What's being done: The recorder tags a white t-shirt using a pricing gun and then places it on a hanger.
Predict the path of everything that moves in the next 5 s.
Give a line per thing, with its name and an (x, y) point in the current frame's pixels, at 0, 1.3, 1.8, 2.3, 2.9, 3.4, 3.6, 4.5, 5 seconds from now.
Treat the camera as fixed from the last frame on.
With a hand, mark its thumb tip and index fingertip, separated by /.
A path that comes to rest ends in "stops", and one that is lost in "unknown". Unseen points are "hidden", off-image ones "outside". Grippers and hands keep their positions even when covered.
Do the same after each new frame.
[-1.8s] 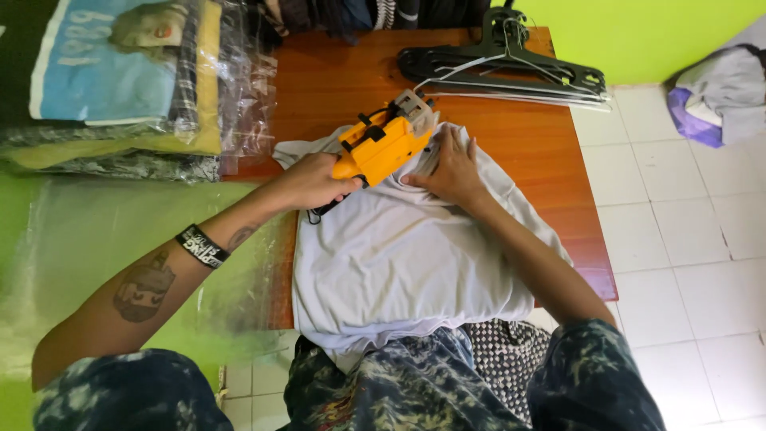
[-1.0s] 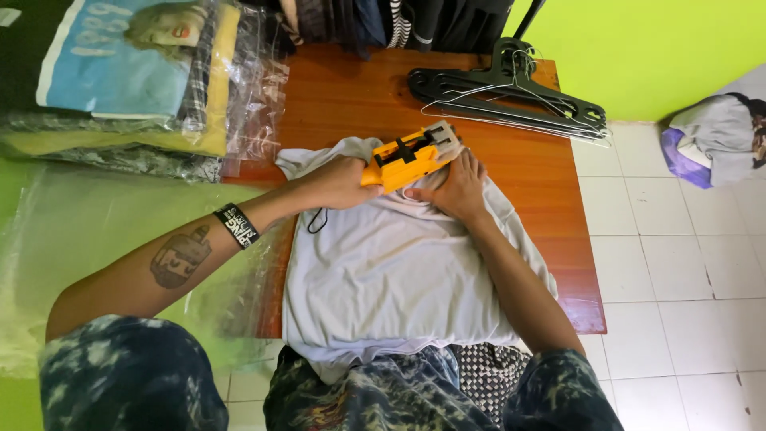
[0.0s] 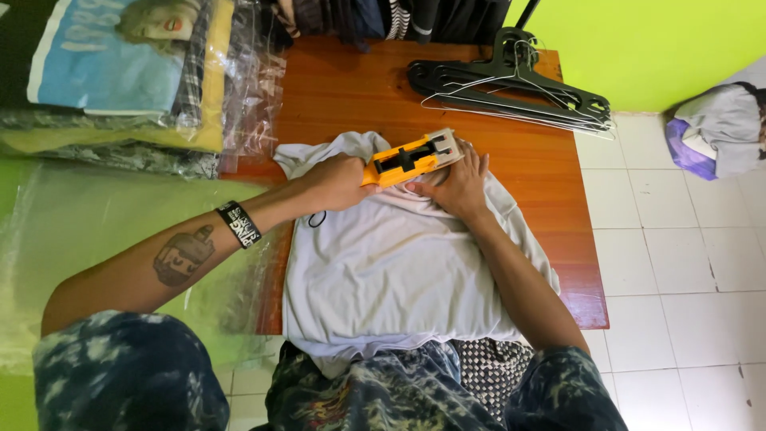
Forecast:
orange pricing gun: (409, 160) (469, 115) (525, 131) (570, 152) (567, 222) (564, 212) (571, 202) stops
white wire hanger: (515, 95) (515, 95) (515, 95) (515, 95) (515, 95) (515, 95) (515, 95) (530, 89) (536, 78)
left hand: (377, 192)/(357, 187) (440, 154)/(435, 144) (489, 187)/(483, 160) (486, 205)/(491, 172) (407, 204)/(424, 180) (395, 203)/(414, 180) (403, 204)/(419, 167) (442, 104)/(439, 105) (444, 94)/(440, 99)
right hand: (410, 191)/(445, 138) (492, 160)/(500, 146) (540, 155)/(533, 135) (597, 156)/(599, 151) (600, 219)/(598, 232) (583, 210)/(605, 205) (497, 226)/(510, 196) (564, 104)/(574, 101) (580, 86)/(577, 87)

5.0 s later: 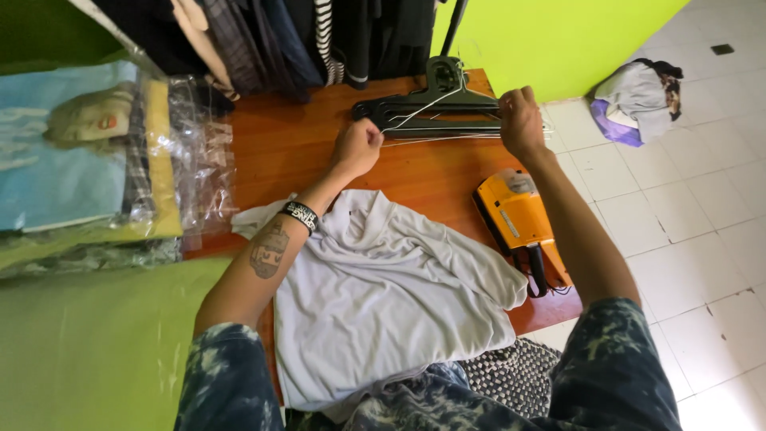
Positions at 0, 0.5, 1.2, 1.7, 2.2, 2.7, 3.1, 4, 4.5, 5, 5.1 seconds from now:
white t-shirt: (383, 293) (383, 293) (381, 278) (382, 279) (384, 280) (386, 278) (385, 283) stops
white wire hanger: (460, 114) (394, 154) (262, 165) (265, 180) (266, 188) (258, 197) (283, 195) (309, 200) (317, 198) (333, 203) (364, 216)
left hand: (380, 134)/(376, 139) (394, 114)/(394, 125) (297, 114)/(280, 118) (307, 124)/(291, 131) (310, 131)/(295, 136) (302, 143)/(286, 146) (327, 142)/(312, 148) (337, 142)/(327, 145) (342, 142)/(326, 151) (362, 153)/(348, 160) (392, 167)/(382, 170)
right hand: (504, 104)/(501, 106) (443, 132)/(441, 131) (376, 209)/(381, 190) (404, 182)/(401, 179) (438, 192)/(434, 181) (424, 196)/(420, 190) (417, 220)/(396, 187) (416, 193)/(404, 178) (437, 176)/(431, 176) (418, 208)/(416, 195) (408, 200)/(410, 197)

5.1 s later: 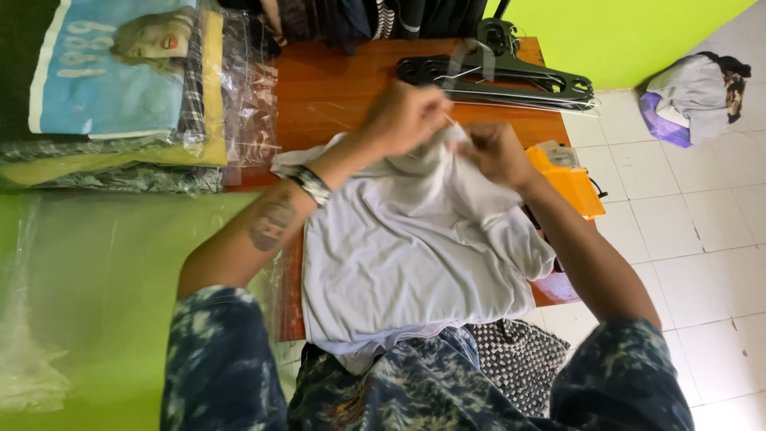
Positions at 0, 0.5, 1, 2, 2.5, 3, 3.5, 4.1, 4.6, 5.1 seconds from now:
white t-shirt: (413, 242) (414, 243) (415, 239) (416, 227) (425, 221) (433, 214) (440, 202) (430, 176) (431, 84) (459, 2)
white wire hanger: (433, 129) (463, 134) (489, 131) (501, 100) (511, 82) (495, 61) (504, 40) outside outside outside
left hand: (449, 108)/(437, 112) (437, 86)/(442, 87) (419, 148)/(424, 147) (395, 130)/(400, 106) (440, 95)/(434, 95) (430, 85)/(412, 89) (402, 54)/(398, 48) outside outside outside
right hand: (454, 151)/(457, 149) (456, 124)/(469, 139) (502, 114)/(486, 114) (515, 93)/(501, 92) (523, 77)/(505, 80) (504, 65)/(509, 39) (610, 57)/(614, 76) (596, 3)/(602, 32) outside outside

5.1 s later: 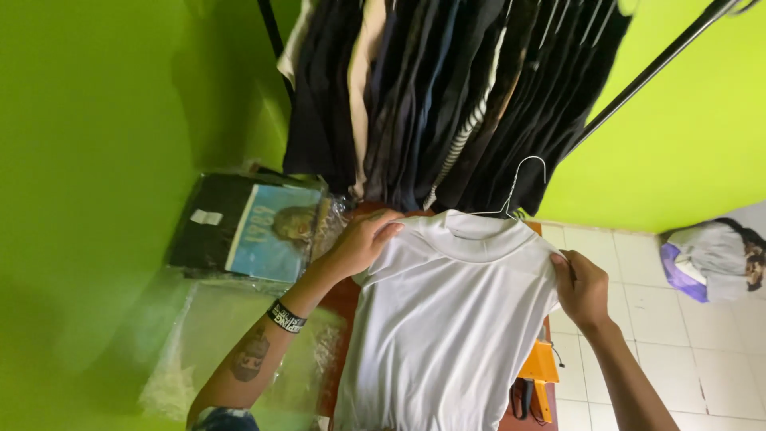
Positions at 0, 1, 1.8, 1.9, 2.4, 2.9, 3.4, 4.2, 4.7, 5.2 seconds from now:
white t-shirt: (440, 323) (447, 318) (440, 312) (441, 310) (405, 345) (372, 341) (329, 354) (373, 370) (385, 359) (365, 356)
white wire hanger: (498, 230) (504, 257) (511, 216) (496, 220) (440, 267) (395, 256) (337, 260) (401, 281) (420, 274) (387, 257)
left hand: (401, 227)/(403, 221) (396, 273)/(393, 253) (379, 239)/(371, 220) (401, 244)/(390, 228) (354, 267)/(355, 250) (287, 313)/(299, 296) (240, 323)/(252, 312) (309, 323)/(313, 308) (331, 309)/(332, 298) (282, 353)/(306, 347)
right hand: (556, 255)/(556, 256) (589, 280)/(594, 290) (608, 253)/(606, 254) (596, 249)/(595, 250) (556, 312)/(550, 269) (491, 260)/(483, 253) (419, 254)/(415, 250) (477, 287)/(474, 269) (496, 286)/(492, 271) (451, 231)/(461, 214)

